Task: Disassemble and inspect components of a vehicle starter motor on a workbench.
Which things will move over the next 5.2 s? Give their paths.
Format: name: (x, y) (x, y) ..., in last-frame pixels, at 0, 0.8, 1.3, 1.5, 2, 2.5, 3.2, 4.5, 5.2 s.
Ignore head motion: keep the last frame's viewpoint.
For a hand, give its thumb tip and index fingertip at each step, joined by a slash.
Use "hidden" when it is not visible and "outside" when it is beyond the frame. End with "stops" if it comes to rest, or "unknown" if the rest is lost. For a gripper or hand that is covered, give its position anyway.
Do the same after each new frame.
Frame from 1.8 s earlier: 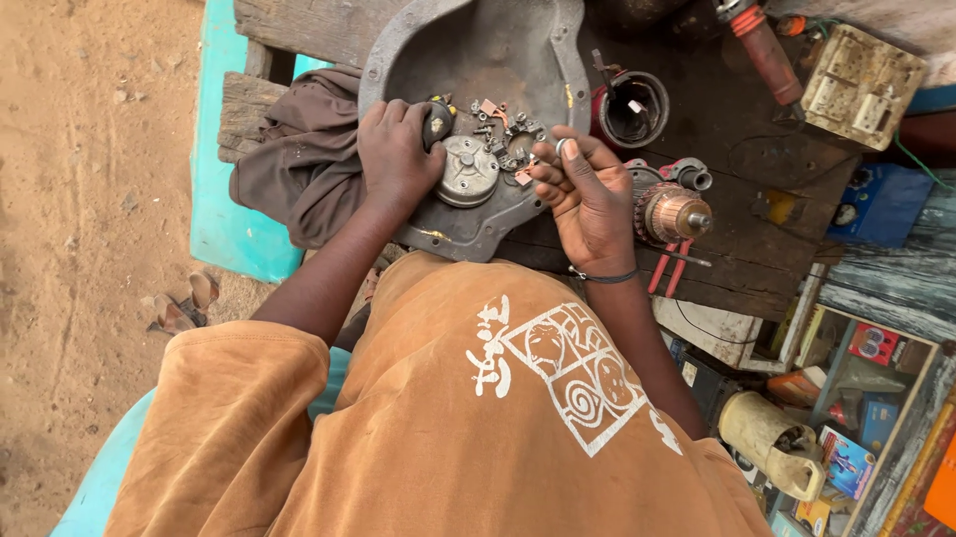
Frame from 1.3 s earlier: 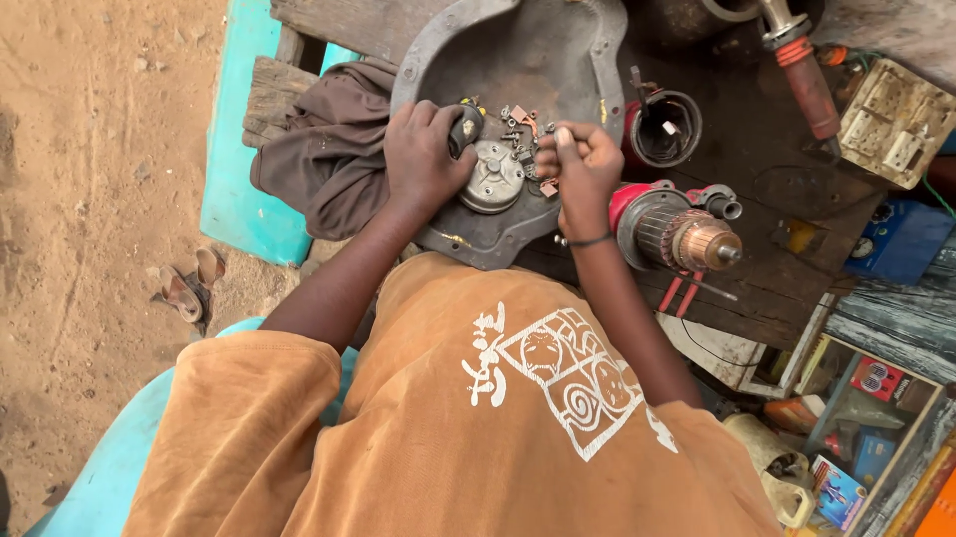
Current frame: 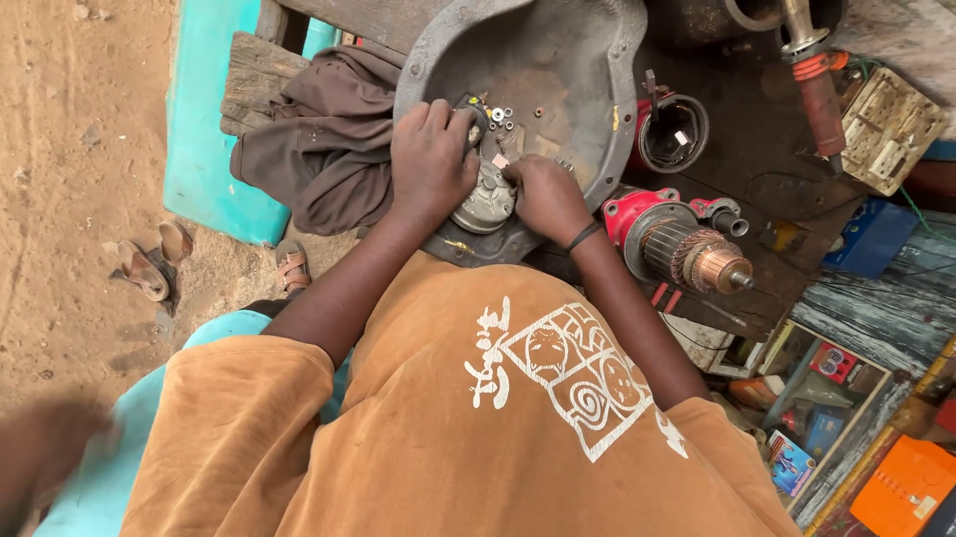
black cylindrical solenoid: (469, 122) (472, 123) (469, 121) (472, 117) (485, 112) (493, 139) (524, 141) stops
small metal bolt: hidden hidden hidden hidden hidden hidden (662, 279) (864, 361) (819, 371)
left hand: (469, 156)/(469, 119) (471, 159)/(474, 121) (469, 157)/(472, 121) (470, 153)/(474, 117) (482, 149)/(484, 115) (490, 165)/(489, 134) (644, 251)/(642, 237) (812, 352)/(803, 323) (797, 361)/(786, 349)
right hand: (522, 183)/(508, 175) (524, 115)/(524, 106) (528, 107)/(534, 100) (520, 112)/(515, 103) (505, 121)/(503, 103) (524, 183)/(526, 175) (676, 301)/(682, 287) (900, 413)/(935, 422) (832, 389)/(864, 393)

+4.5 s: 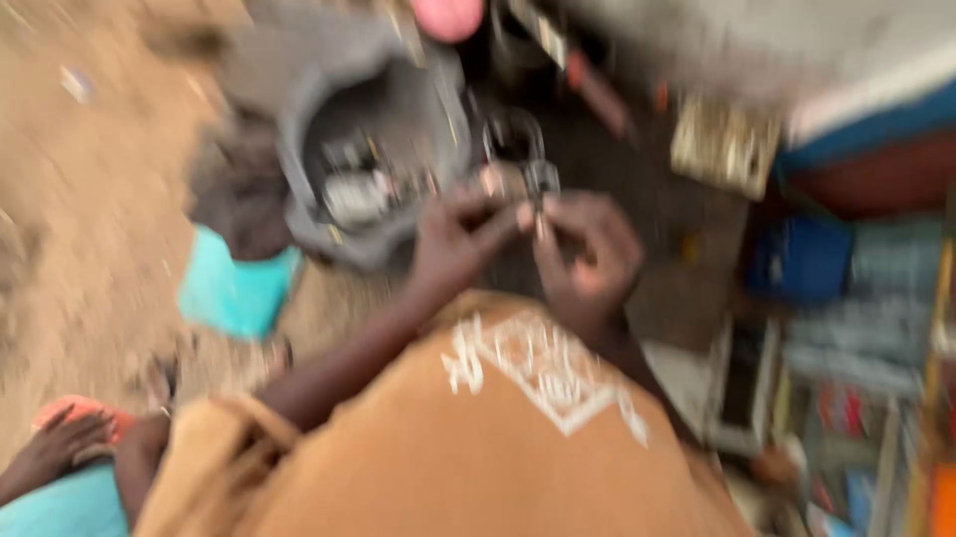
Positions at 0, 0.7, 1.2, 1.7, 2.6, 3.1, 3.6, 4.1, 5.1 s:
round silver end cap: (356, 197) (356, 197) (356, 197) (356, 197) (379, 213) (373, 154) (379, 147) (358, 161) (362, 191)
small metal bolt: (533, 209) (560, 254) (541, 263) (549, 274) (528, 290) (522, 288) (538, 289) (547, 291) (554, 290)
left hand: (526, 228)/(526, 214) (549, 254)/(550, 253) (533, 263)/(535, 265) (490, 272)/(491, 276) (389, 236)/(375, 195) (387, 175)/(367, 143) (389, 171)/(381, 136) (367, 170)/(344, 146) (423, 164)/(417, 154)
right hand: (544, 227)/(551, 217) (565, 262)/(578, 251) (549, 269)/(554, 253) (549, 277)/(549, 264) (534, 289)/(533, 284) (529, 287)/(528, 281) (543, 289)/(544, 283) (553, 290)/(553, 284) (559, 292)/(559, 286)

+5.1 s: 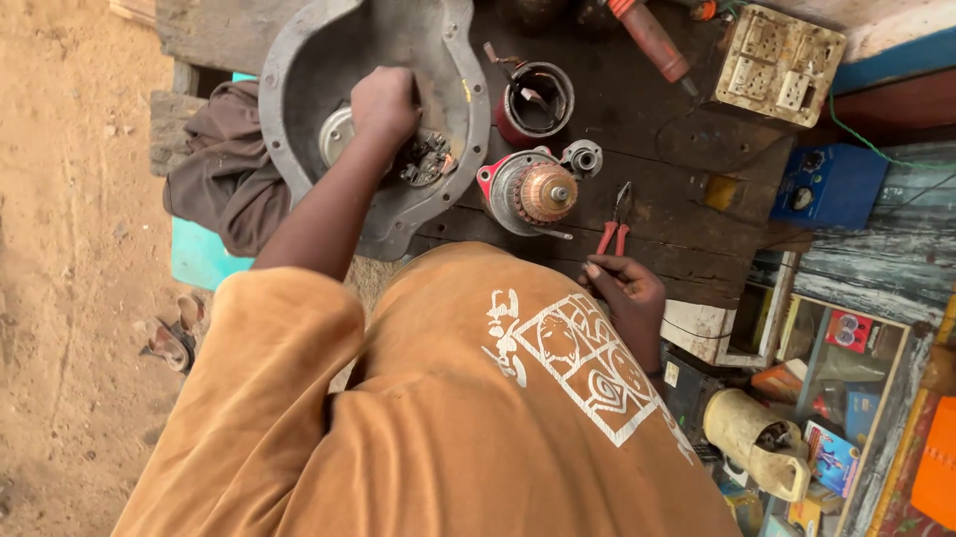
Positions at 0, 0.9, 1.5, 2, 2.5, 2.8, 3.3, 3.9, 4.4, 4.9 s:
round silver end cap: (342, 137) (342, 137) (342, 137) (342, 137) (342, 137) (342, 137) (346, 148) (344, 188) (288, 187) (277, 182)
black cylindrical solenoid: hidden hidden hidden hidden hidden hidden hidden (304, 128) (353, 78) (356, 60)
small metal bolt: (587, 265) (456, 232) (368, 221) hidden hidden hidden hidden hidden hidden hidden
left hand: (418, 105)/(410, 93) (416, 198)/(434, 186) (368, 219)/(374, 211) (321, 178)/(314, 168) (318, 189)/(317, 177) (304, 171)/(301, 155) (289, 90)/(285, 79) (299, 145)/(300, 136) (231, 154)/(239, 154) (252, 161)/(255, 160)
right hand: (594, 269)/(592, 259) (470, 240)/(466, 217) (360, 223)/(362, 207) (360, 159)/(361, 141) (374, 121)/(370, 103) (373, 122)/(371, 103) (351, 114)/(364, 112) (339, 120)/(337, 104) (361, 105)/(374, 72) (369, 88)/(376, 43)

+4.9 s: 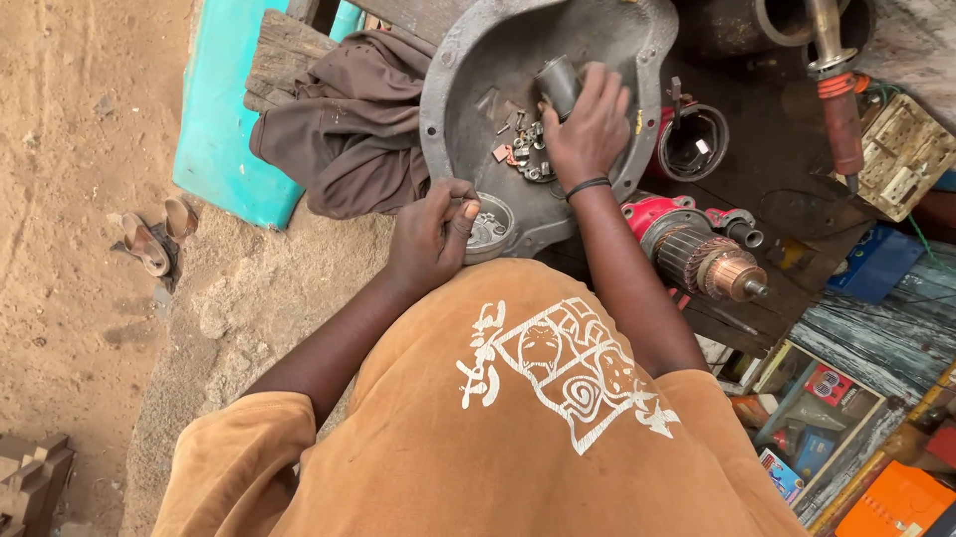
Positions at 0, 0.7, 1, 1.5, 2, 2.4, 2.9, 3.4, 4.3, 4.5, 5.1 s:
round silver end cap: (484, 224) (502, 209) (501, 199) (502, 173) stops
small metal bolt: hidden hidden hidden hidden (551, 176) (547, 173) (572, 159) (589, 245) (801, 329) hidden hidden
left hand: (475, 203)/(470, 197) (528, 214)/(522, 202) (530, 210)/(520, 201) (490, 171)/(508, 176) (537, 184)/(543, 175) (529, 178)/(533, 177) (522, 179)/(528, 183) (572, 237)/(572, 245) (746, 324)/(757, 294) (651, 284)/(667, 274) (627, 303)/(634, 303)
right hand: (547, 109)/(583, 74) (509, 140)/(531, 131) (512, 129)/(527, 131) (552, 166)/(560, 153) (556, 181)/(570, 157) (560, 173)/(570, 155) (572, 160)/(582, 140) (603, 259)/(608, 239) (812, 335)/(823, 326) (733, 275)/(730, 267) (668, 215)/(671, 207)

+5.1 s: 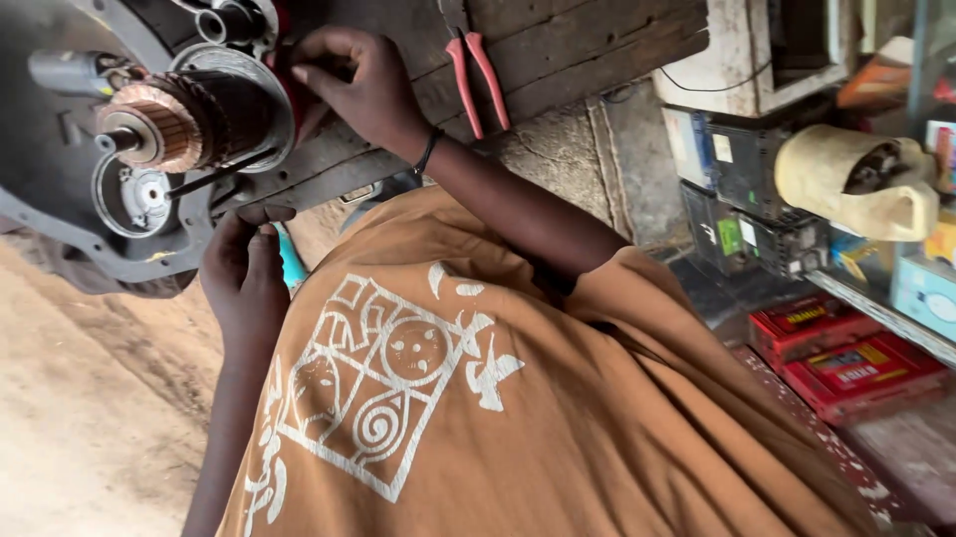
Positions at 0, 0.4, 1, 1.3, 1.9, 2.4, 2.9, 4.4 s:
red starter housing with copper armature: (209, 116) (209, 116) (209, 116) (209, 116) (209, 116) (209, 116) (209, 116) (327, 141)
left hand: (269, 227)/(281, 220) (288, 224)/(304, 216) (301, 220)/(318, 217) (305, 222)/(324, 216) (319, 177)/(343, 132) (322, 139)/(365, 137) (191, 483)/(273, 367) (317, 237)/(216, 131)
right hand: (296, 74)/(293, 61) (302, 75)/(300, 60) (296, 75)/(289, 60) (303, 81)/(301, 65) (330, 168)/(334, 160) (343, 166)/(341, 153) (334, 115)/(333, 102) (394, 98)/(396, 93)

